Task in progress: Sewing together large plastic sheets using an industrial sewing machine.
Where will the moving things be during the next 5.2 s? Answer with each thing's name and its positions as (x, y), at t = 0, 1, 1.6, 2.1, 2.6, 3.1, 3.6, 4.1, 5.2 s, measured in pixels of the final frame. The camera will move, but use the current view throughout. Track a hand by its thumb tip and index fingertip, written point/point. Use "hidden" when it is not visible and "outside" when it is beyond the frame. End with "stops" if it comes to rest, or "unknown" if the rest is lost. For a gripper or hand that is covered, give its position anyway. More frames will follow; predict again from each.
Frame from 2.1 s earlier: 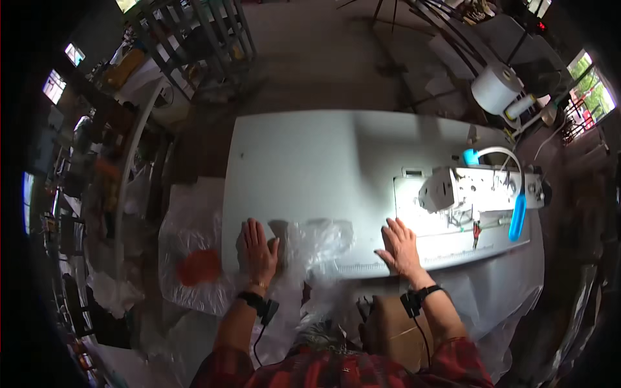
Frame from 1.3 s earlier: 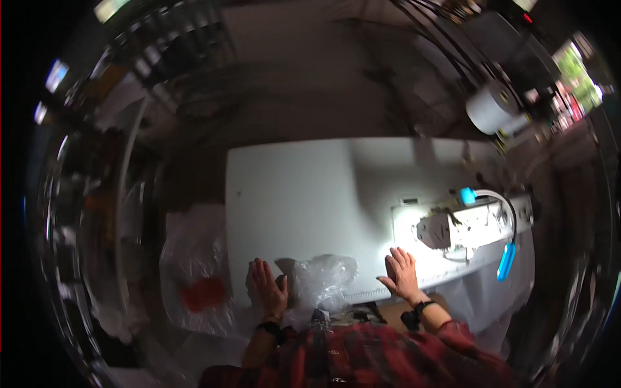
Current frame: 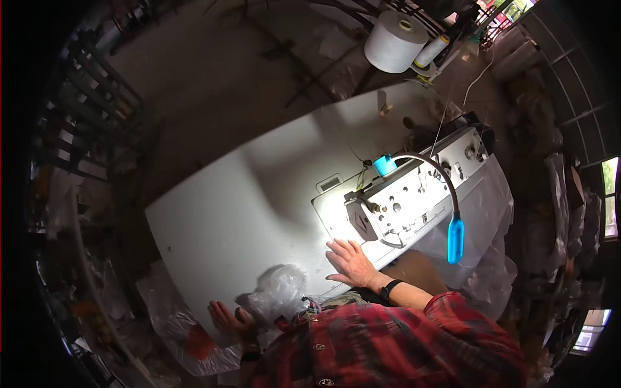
white woven plastic sheet: hidden hidden hidden hidden (318, 367) (318, 367) (306, 360) (296, 323) (316, 333)
left hand: (238, 308)/(218, 302) (240, 307)/(224, 301) (227, 308)/(217, 305) (205, 300)/(195, 296) (304, 311)/(298, 309) (295, 310)/(282, 304) (298, 320)/(294, 317) (291, 353)/(279, 346) outside
right hand: (330, 278)/(329, 253) (337, 270)/(335, 244) (331, 274)/(325, 246) (322, 274)/(315, 250) (362, 255)/(347, 245) (380, 248)/(369, 233) (380, 250)/(370, 233) (374, 251)/(364, 235) (355, 279)/(352, 280)

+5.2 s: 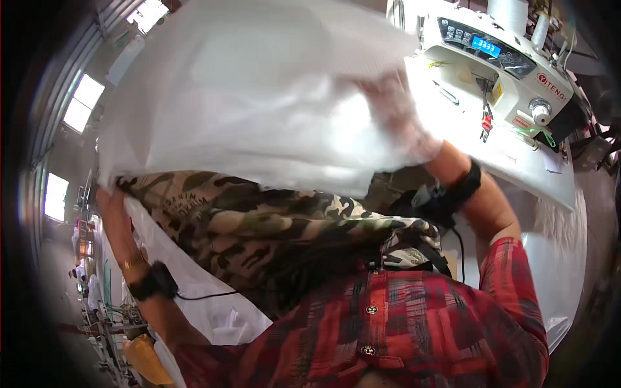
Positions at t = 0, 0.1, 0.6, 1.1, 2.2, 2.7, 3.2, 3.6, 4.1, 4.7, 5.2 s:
clear plastic sheet: hidden hidden hidden hidden (413, 32) (321, 45) (356, 165) (360, 158) (342, 180) (324, 168) (352, 190)
white woven plastic sheet: (257, 107) (252, 94) (237, 106) (211, 162) (249, 129) (167, 104) (212, 193) (251, 203) (256, 212) (312, 193) (251, 188)
left hand: (115, 182)/(114, 170) (127, 174)/(122, 165) (96, 160)/(93, 160) unknown
right hand: (353, 105)/(344, 72) (336, 53)/(324, 22) (350, 37)/(335, 12) (402, 58)/(389, 33) (414, 42)/(396, 20) (344, 4)/outside (393, 50)/(386, 47) (456, 59)/(448, 48) (471, 58)/(462, 44) (470, 87)/(465, 72) (482, 108)/(476, 92)

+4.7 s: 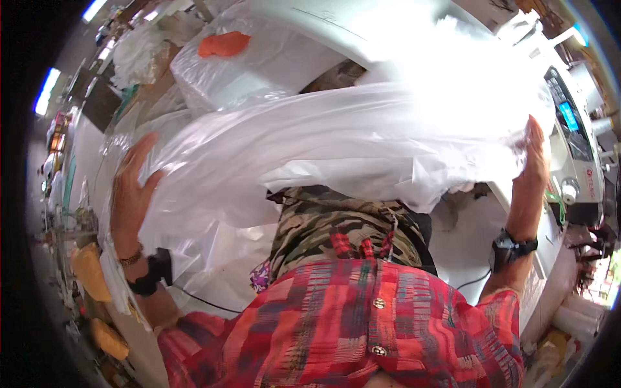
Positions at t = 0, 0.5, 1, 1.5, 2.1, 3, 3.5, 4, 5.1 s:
clear plastic sheet: (340, 131) (354, 161) (339, 147) (341, 153) (348, 157) (399, 197) (492, 280) (363, 189) (396, 221)
white woven plastic sheet: (330, 175) (261, 132) (243, 133) (244, 133) (253, 131) (434, 145) (500, 163) (307, 123) (409, 122)
right hand: (531, 132)/(531, 113) (531, 157)/(530, 137) (522, 148)/(517, 134) (522, 151)/(517, 140) (517, 156)/(511, 147) (504, 218)/(498, 209) (518, 262)/(535, 242) (408, 207)/(412, 203) (465, 199)/(499, 169)

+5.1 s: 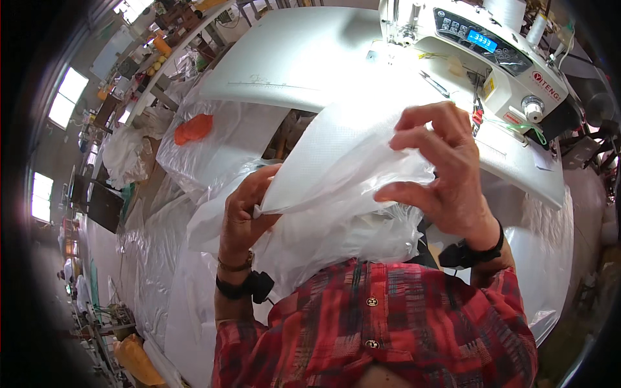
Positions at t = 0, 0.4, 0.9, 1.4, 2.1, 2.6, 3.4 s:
clear plastic sheet: (340, 233) (333, 219) (368, 241) (380, 212) (352, 181) (352, 196) (354, 184)
white woven plastic sheet: (330, 150) (332, 143) (335, 136) (328, 150) (359, 181) stops
left hand: (286, 206)/(274, 164) (288, 195)/(276, 145) (315, 92)/(312, 74) (322, 101)/(313, 77) (294, 94)/(306, 103) (308, 108)/(297, 90) (355, 213)/(352, 213)
right hand: (386, 189)/(403, 148) (394, 181)/(397, 174) (429, 260)/(432, 246) (425, 167)/(422, 177) (414, 131)/(397, 125) (392, 190)/(384, 171) (432, 192)/(441, 145)

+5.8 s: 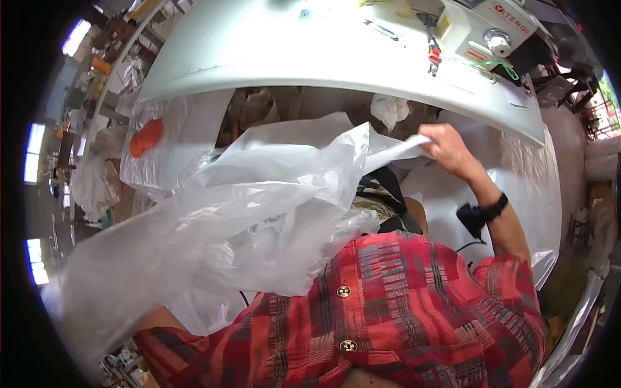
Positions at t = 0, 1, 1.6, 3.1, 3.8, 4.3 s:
clear plastic sheet: (243, 228) (277, 164) (279, 156) (277, 154) (276, 154) (313, 151)
white woven plastic sheet: (291, 145) (322, 97) (324, 73) (321, 82) (324, 96) (322, 87)
left hand: (299, 249)/(296, 236) (255, 55)/(240, 49) (280, 51)/(268, 48) (286, 23)/(267, 32) (284, 27)/(268, 44) (319, 41)/(300, 54)
right hand: (423, 148)/(421, 143) (271, 35)/(272, 37) (315, 19)/(300, 20) (309, 53)/(324, 12) (300, 16)/(304, 42) (347, 45)/(343, 57)

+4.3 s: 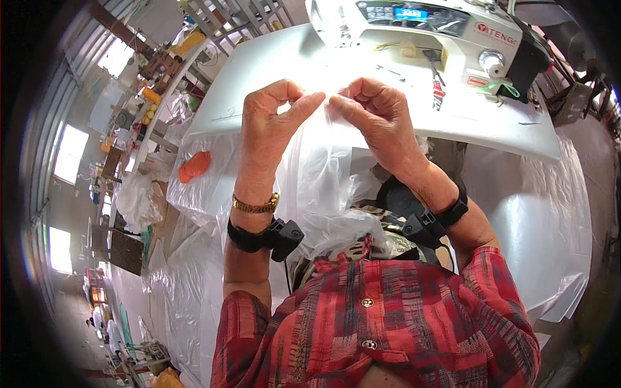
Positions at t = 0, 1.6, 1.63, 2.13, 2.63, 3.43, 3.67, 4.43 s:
clear plastic sheet: (318, 179) (368, 161) (365, 163) (348, 159) (312, 148) (338, 183) (344, 195) (340, 184)
white woven plastic sheet: (335, 131) (343, 104) (341, 105) (290, 76) (299, 75) (343, 139) (348, 147) (343, 145)
left hand: (319, 97)/(307, 108) (337, 45)/(328, 48) (336, 46)/(327, 49) (230, 36)/(232, 46) (258, 48)/(256, 52) (328, 78)/(328, 89) (331, 98)/(335, 106) (341, 100)/(342, 111)
right hand: (334, 99)/(336, 108) (399, 129)/(401, 127) (390, 134)/(391, 132) (409, 180)/(411, 177) (357, 130)/(358, 122) (392, 185)/(400, 188) (394, 185)/(395, 178) (352, 107)/(363, 122)

